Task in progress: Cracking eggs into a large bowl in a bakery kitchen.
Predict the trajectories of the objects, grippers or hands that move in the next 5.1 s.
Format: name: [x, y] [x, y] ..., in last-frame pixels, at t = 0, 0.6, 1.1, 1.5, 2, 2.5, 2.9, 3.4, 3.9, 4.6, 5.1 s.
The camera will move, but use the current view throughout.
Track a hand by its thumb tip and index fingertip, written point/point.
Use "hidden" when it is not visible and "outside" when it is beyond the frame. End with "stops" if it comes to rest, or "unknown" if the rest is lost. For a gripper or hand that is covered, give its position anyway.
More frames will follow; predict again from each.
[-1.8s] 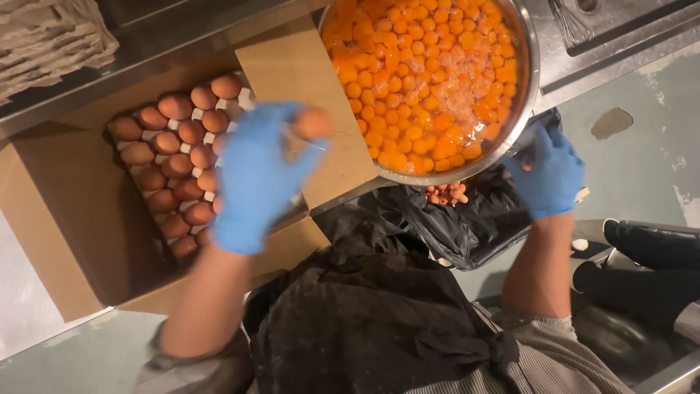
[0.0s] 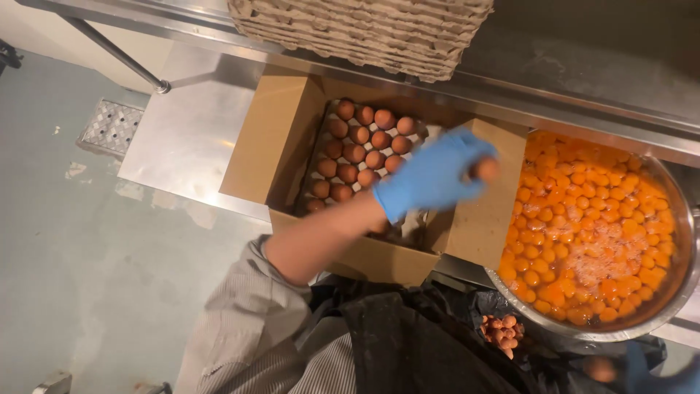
brown egg: [485, 169] [583, 317] [594, 271] [643, 356] hidden hidden hidden hidden hidden hidden hidden
brown egg: hidden hidden hidden [418, 193] [589, 294] [604, 332] [596, 305] [649, 296] hidden hidden hidden
brown egg: hidden hidden hidden hidden [391, 193] [382, 196] [377, 198] [390, 188] [558, 275] [591, 276] [636, 340]
brown egg: hidden hidden [390, 174] [390, 174] [390, 174] [390, 174] [390, 174] [390, 174] [390, 174] [384, 173] [426, 147]
left hand: [481, 185]/[492, 157] [425, 210]/[425, 198] [384, 213]/[390, 214] [410, 212]/[425, 191] [519, 257]/[520, 229] [392, 190]/[387, 179] [355, 197]/[356, 192] [379, 194]/[381, 179] [546, 281]/[553, 254] [378, 190]/[373, 169] [426, 164]/[434, 136]
right hand: [636, 344]/[681, 347] [562, 309]/[582, 304] [577, 266]/[597, 269] [620, 340]/[683, 355] [563, 286]/[601, 284] [588, 324]/[611, 321] [577, 290]/[607, 296] [631, 282]/[657, 288] [524, 285]/[602, 269] [572, 263]/[598, 265] [616, 322]/[660, 329]

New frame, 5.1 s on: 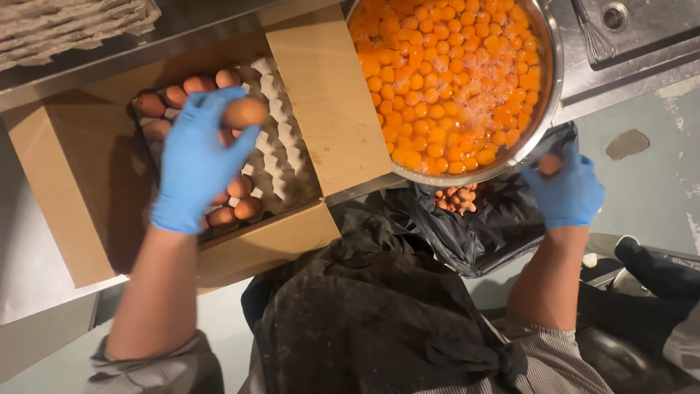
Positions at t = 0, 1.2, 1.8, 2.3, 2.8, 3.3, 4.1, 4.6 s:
brown egg: [245, 113] [506, 115] [576, 112] hidden hidden hidden hidden hidden
brown egg: [247, 126] [247, 126] [248, 126] [350, 129] [484, 173] [486, 124] hidden hidden
brown egg: [235, 103] [235, 103] [235, 103] [235, 103] [240, 103] [244, 104] [442, 152] [500, 162]
left hand: [258, 131]/[243, 95] [259, 131]/[242, 108] [230, 136]/[229, 112] [355, 147]/[355, 108] [298, 95]/[291, 78] [227, 111]/[225, 94] [449, 172]/[439, 137] [223, 82]/[214, 80]
right hand: [530, 156]/[565, 140] [496, 109]/[506, 102] [567, 109]/[574, 95] [524, 153]/[546, 131] [471, 174]/[485, 159] [470, 121]/[488, 110] [459, 171]/[502, 127] [479, 158]/[497, 145]

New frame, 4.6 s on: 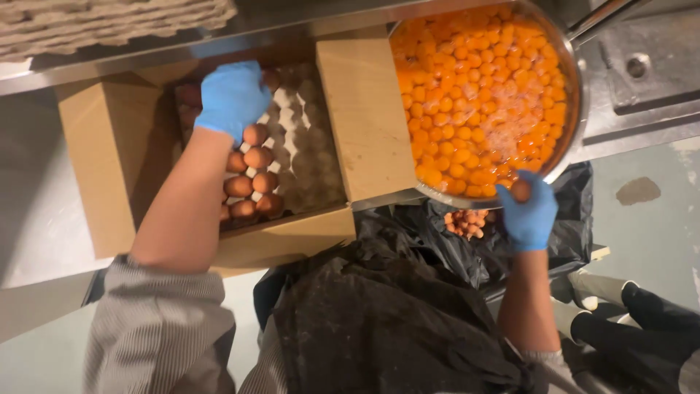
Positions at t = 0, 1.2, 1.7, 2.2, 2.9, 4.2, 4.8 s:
brown egg: [268, 80] [464, 189] [519, 188] [533, 142] hidden hidden hidden
brown egg: [270, 204] [270, 204] [270, 204] [327, 205] [447, 209] [546, 150] hidden
brown egg: [265, 182] [265, 182] [265, 182] [265, 182] [265, 182] [282, 154] [345, 174]
left hand: [265, 82]/[257, 79] [470, 204]/[468, 162] [258, 214]/[275, 207] [263, 199]/[263, 200] [452, 221]/[448, 182] [290, 174]/[292, 172] [357, 183]/[354, 152]
right hand: [499, 184]/[519, 174] [453, 193]/[494, 164] [500, 187]/[525, 172] [511, 139]/[531, 130] [442, 215]/[458, 189] [536, 146]/[558, 134] [551, 198]/[546, 193]

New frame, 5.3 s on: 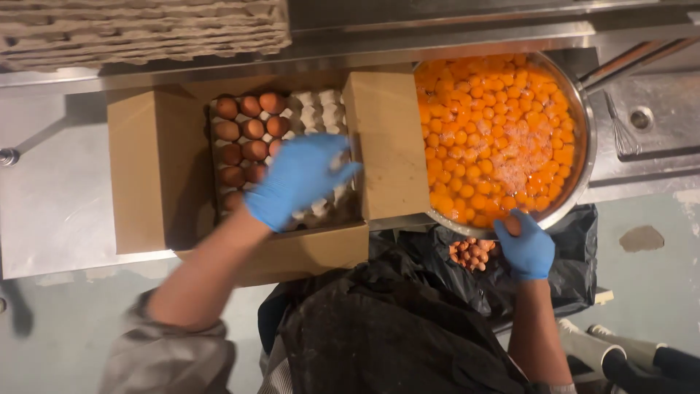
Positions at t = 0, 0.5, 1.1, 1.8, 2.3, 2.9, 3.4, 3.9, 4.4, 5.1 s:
brown egg: [511, 225] [515, 224] [537, 177] hidden hidden hidden hidden hidden hidden hidden
brown egg: [278, 159] [278, 159] [290, 169] [494, 202] [532, 207] [520, 212] [540, 178] [594, 208] hidden hidden
brown egg: [277, 148] [277, 148] [277, 148] [277, 148] [277, 148] [277, 148] [277, 148] [281, 147] [377, 136] [524, 214]
left hand: [356, 168]/[344, 154] [278, 180]/[270, 163] [273, 172]/[268, 164] [465, 213]/[461, 177] [277, 148]/[268, 144] [283, 150]/[275, 143] [277, 157]/[273, 143] [271, 158]/[262, 145] [375, 161]/[370, 128] [279, 120]/[264, 112]
right hand: [498, 223]/[514, 213] [498, 225]/[512, 212] [518, 171]/[539, 165] [469, 202]/[495, 176] [514, 203]/[534, 199] [503, 211]/[519, 203] [519, 172]/[537, 173] [580, 201]/[591, 199] [550, 219]/[584, 201] [511, 212]/[528, 204]

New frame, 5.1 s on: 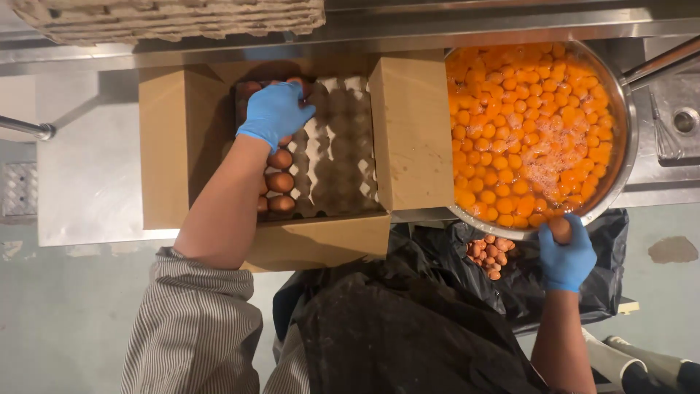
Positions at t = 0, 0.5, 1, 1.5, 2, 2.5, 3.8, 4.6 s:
brown egg: [559, 229] [569, 194] [572, 237] hidden hidden hidden hidden hidden
brown egg: hidden hidden [398, 121] [556, 220] [569, 189] [627, 234] hidden hidden
brown egg: [297, 86] [297, 86] [297, 86] [297, 86] [304, 81] [319, 78] [568, 186] hidden
brown egg: [286, 84] [286, 84] [286, 84] [286, 84] [286, 84] [286, 84] [282, 80] [551, 213]
left hand: [313, 106]/[299, 97] [303, 110]/[305, 105] [402, 142]/[396, 106] [442, 146]/[432, 106] [298, 97]/[299, 67] [320, 93]/[312, 66] [284, 88]/[267, 80] [497, 207]/[500, 173]
right hand: [543, 225]/[562, 218] [551, 186]/[578, 181] [582, 238]/[644, 229] [541, 209]/[559, 204] [552, 182]/[573, 177] [605, 219]/[644, 220] [550, 178]/[573, 176] [521, 207]/[546, 190]

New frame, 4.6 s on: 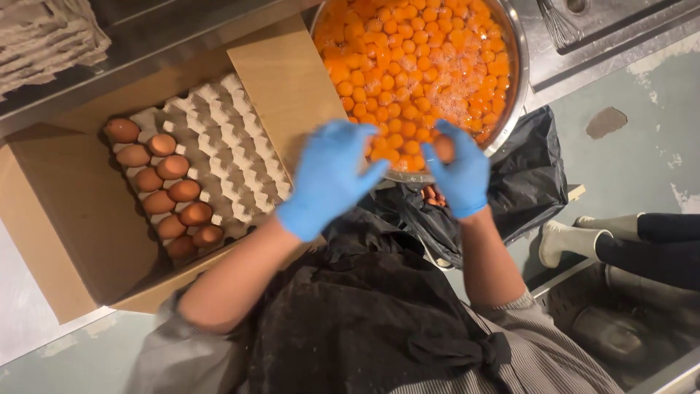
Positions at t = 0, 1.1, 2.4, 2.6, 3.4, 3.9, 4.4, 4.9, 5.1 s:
brown egg: [443, 148] [500, 163] hidden hidden hidden hidden hidden hidden hidden
brown egg: [122, 130] [221, 131] [510, 103] [560, 127] hidden hidden hidden hidden hidden
brown egg: [162, 144] hidden [167, 137] [173, 137] [477, 153] [475, 144] [491, 105] hidden hidden
brown egg: [133, 155] [133, 155] [133, 155] [133, 155] [133, 155] [138, 152] [141, 148] [363, 155] [437, 157]
left hand: [385, 165]/[373, 132] [230, 150]/[216, 122] [179, 146]/[157, 136] [182, 153]/[172, 139] [225, 132]/[197, 108] [158, 133]/[128, 135] [142, 145]/[136, 154] [373, 165]/[357, 138] [413, 176]/[396, 142]
right hand: [423, 151]/[438, 126] [501, 149]/[547, 115] [492, 100]/[510, 88] [535, 121]/[571, 102] [462, 149]/[475, 137] [456, 144]/[468, 133] [471, 100]/[492, 91] [427, 169]/[461, 124] [418, 159]/[434, 129]

